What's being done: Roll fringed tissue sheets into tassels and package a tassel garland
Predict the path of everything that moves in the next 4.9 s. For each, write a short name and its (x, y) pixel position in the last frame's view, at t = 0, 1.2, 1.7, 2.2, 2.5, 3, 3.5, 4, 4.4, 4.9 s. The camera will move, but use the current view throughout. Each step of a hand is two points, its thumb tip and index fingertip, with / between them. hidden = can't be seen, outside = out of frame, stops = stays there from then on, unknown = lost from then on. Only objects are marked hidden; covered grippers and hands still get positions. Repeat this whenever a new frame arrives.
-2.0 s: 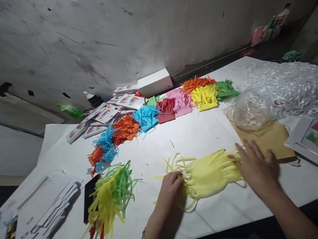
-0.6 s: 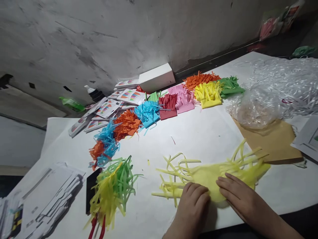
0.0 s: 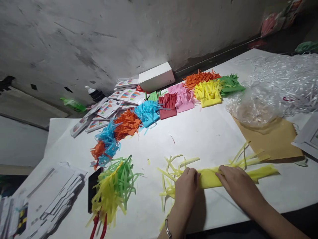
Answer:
yellow fringed tissue sheet: (209, 178) (207, 180) (203, 180) (208, 185) (209, 183) (207, 186) (213, 189) (215, 187) (211, 185) (233, 225)
left hand: (195, 174)/(198, 179) (192, 181)/(195, 187) (195, 181)/(195, 178) (196, 186)/(200, 190) (192, 184)/(195, 188) (197, 185)/(202, 188) (203, 189)/(204, 191) (201, 183)/(204, 187) (205, 186)/(207, 191) (233, 209)/(226, 206)
right hand: (217, 171)/(221, 179) (218, 177)/(219, 183) (214, 183)/(208, 187) (223, 182)/(218, 186) (226, 177)/(225, 180) (212, 184)/(209, 189) (228, 187)/(222, 190) (226, 183)/(219, 186) (218, 186)/(215, 189) (237, 199)/(228, 203)

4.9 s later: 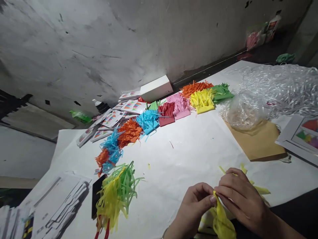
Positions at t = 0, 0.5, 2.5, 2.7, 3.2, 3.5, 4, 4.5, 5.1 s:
yellow fringed tissue sheet: (220, 212) (215, 213) hidden (244, 162) (222, 193) (212, 201) (214, 207) (215, 209) (214, 206)
left hand: (219, 198)/(216, 199) (225, 199)/(219, 200) (252, 111)/(248, 113) (239, 127)/(229, 134) (204, 175)/(206, 182) (194, 184)/(196, 191) (197, 190)/(195, 198) (199, 190)/(198, 197) (201, 189)/(203, 194)
right hand: (223, 191)/(216, 194) (231, 192)/(220, 194) unknown

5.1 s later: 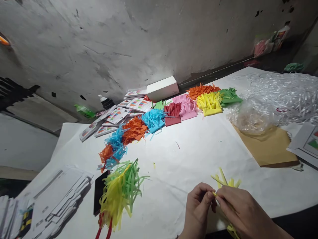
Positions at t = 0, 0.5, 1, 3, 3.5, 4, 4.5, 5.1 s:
yellow fringed tissue sheet: (228, 209) (227, 213) (227, 212) (154, 213) (94, 211) hidden hidden hidden
stack of pink fringed tissue sheets: (188, 110) (188, 110) (188, 110) (188, 110) (188, 110) (188, 110) (186, 110) (194, 123)
left hand: (214, 191)/(213, 196) (214, 193)/(212, 199) (213, 194)/(214, 200) (137, 201)/(148, 200) (133, 170)/(124, 167) (154, 146)/(155, 139) (180, 124)/(181, 120) (181, 113)/(189, 118)

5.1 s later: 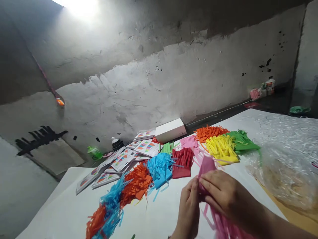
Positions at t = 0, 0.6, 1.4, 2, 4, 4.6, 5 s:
stack of pink fringed tissue sheets: (215, 191) outside outside outside (199, 154) stops
left hand: (197, 176)/(206, 180) outside outside outside (262, 215)/(246, 181) outside outside
right hand: (207, 186)/(200, 181) outside outside outside unknown

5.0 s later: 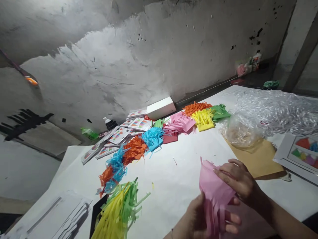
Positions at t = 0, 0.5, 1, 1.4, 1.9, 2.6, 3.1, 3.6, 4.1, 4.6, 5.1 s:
pink fringed tissue sheet: (215, 191) (218, 197) (212, 202) (214, 205) (213, 205) (211, 202) (211, 204) (215, 207) (215, 207) (217, 208) (214, 206)
left hand: (202, 190)/(235, 203) (185, 211)/(187, 200) (212, 223)/(218, 220) (213, 231)/(216, 224) (204, 219)/(210, 218) (196, 192)/(200, 197) (207, 205)/(210, 206) (206, 205)/(211, 209) (209, 212)/(213, 213) (201, 202)/(204, 207) (208, 203)/(206, 196)
right hand: (230, 178)/(215, 169) (237, 201)/(216, 194) (227, 216)/(213, 208) (227, 217)/(226, 226) (226, 208)/(224, 216) (219, 193)/(213, 195) (217, 199)/(211, 202) (257, 181)/(256, 173) (226, 208)/(216, 207) (220, 189)/(225, 198) (218, 199)/(217, 207)

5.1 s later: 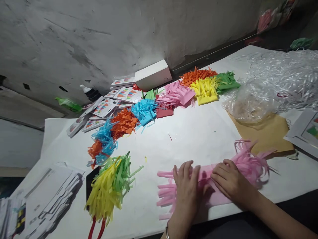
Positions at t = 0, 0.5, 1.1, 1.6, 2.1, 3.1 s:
pink fringed tissue sheet: (209, 181) (209, 183) (211, 185) (209, 184) (209, 184) (215, 185)
left hand: (202, 177)/(201, 172) (200, 182)/(206, 182) (198, 181)/(201, 184) (197, 179)/(200, 180) (203, 177)/(207, 180) (209, 180)/(210, 184)
right hand: (214, 176)/(212, 182) (216, 177)/(212, 181) (222, 174)/(221, 178) (218, 175)/(213, 179) (212, 179)/(207, 182) (222, 181)/(217, 183)

